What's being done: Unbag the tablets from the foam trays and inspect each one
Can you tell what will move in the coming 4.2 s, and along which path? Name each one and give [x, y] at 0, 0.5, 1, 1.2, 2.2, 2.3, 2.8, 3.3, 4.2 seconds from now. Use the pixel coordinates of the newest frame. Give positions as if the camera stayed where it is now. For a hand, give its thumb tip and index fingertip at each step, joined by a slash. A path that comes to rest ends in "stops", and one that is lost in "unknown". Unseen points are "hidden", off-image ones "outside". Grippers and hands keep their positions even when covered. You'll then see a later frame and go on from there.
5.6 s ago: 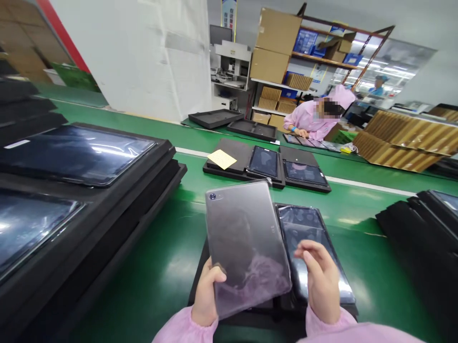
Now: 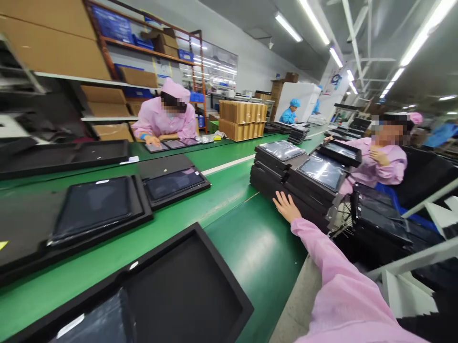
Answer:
black-screen tablet in clear plastic with white label: [97, 324] [97, 324] outside outside hidden hidden hidden hidden hidden
black foam tray: [154, 300] outside outside outside stops
right hand: [279, 206]/[270, 200] [216, 247]/[211, 243] [98, 328]/[114, 297] outside/[100, 292] [135, 319]/[143, 338] [144, 312]/[158, 330] outside outside outside

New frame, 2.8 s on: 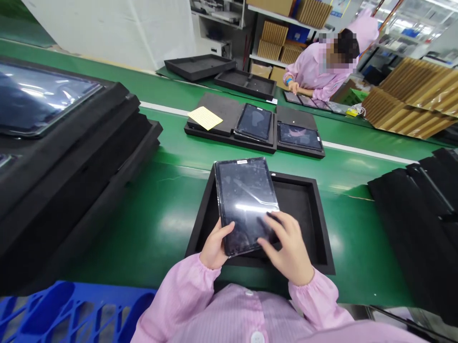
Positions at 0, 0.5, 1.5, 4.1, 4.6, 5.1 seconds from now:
black-screen tablet in clear plastic with white label: [247, 204] [248, 197] [247, 189] [324, 218] [293, 218] [309, 208]
right hand: [263, 233]/[263, 217] [244, 237]/[237, 242] [273, 236]/[279, 216] [282, 220]/[275, 198] [265, 223]/[259, 198] [266, 224]/[267, 194]

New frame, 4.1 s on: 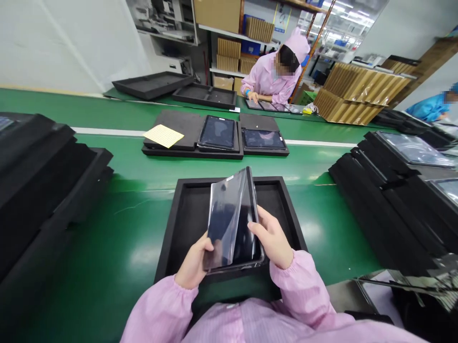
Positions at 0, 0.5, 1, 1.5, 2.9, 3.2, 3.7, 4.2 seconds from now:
black-screen tablet in clear plastic with white label: [233, 221] [227, 217] [227, 209] [232, 202] [235, 203] [235, 201] [235, 197] [234, 197]
right hand: [245, 225]/[236, 205] [229, 232]/[221, 208] [229, 233]/[227, 202] [235, 225]/[230, 197] [237, 201]/[230, 183] [237, 197]/[230, 182] [237, 215]/[229, 193] [232, 255]/[234, 211]

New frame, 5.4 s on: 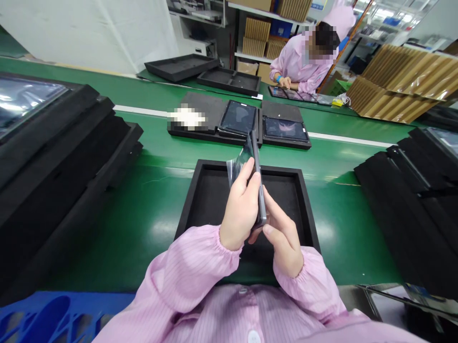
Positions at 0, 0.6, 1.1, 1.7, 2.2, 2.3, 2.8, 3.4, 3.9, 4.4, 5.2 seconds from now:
black-screen tablet in clear plastic with white label: [255, 179] [244, 197] [248, 193] [245, 192] [246, 188] [247, 184] [248, 178] [249, 177] [248, 183] [245, 197] [259, 200]
left hand: [257, 170]/[253, 158] [239, 185]/[238, 173] [238, 191]/[242, 171] [236, 198]/[239, 175] [237, 184]/[238, 165] [236, 179]/[236, 161] [241, 174]/[244, 158] [241, 173]/[243, 158] [241, 179]/[243, 163] [238, 192]/[239, 175] [252, 177]/[253, 154]
right hand: [261, 222]/[255, 184] [249, 198]/[243, 190] [247, 192]/[239, 177] [244, 196]/[241, 185] [249, 175]/[238, 179] [248, 169]/[239, 178] [248, 166]/[246, 172] [246, 169]/[245, 169] [246, 171]/[245, 174] [251, 191]/[242, 184] [262, 168]/[253, 154]

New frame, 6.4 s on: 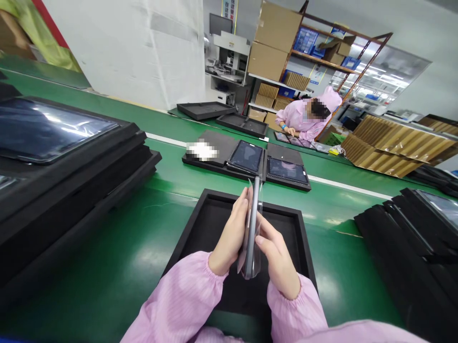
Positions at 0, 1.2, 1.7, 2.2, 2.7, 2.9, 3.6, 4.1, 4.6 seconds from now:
black-screen tablet in clear plastic with white label: [252, 227] [255, 235] [256, 238] [254, 233] [254, 232] [252, 229] [255, 240] [251, 234] [249, 229]
left hand: [246, 200]/[248, 187] [246, 204]/[247, 191] [247, 205]/[249, 192] [250, 206]/[252, 192] [251, 206]/[255, 191] [249, 205]/[253, 189] [251, 211]/[254, 194] [249, 210]/[253, 192] [250, 207]/[253, 190]
right hand: [253, 237]/[245, 207] [252, 246]/[246, 210] [248, 296]/[251, 208] [240, 292]/[252, 205] [244, 254]/[249, 209] [248, 243]/[248, 208] [252, 259]/[252, 216] [249, 250]/[250, 212] [246, 245]/[249, 209]

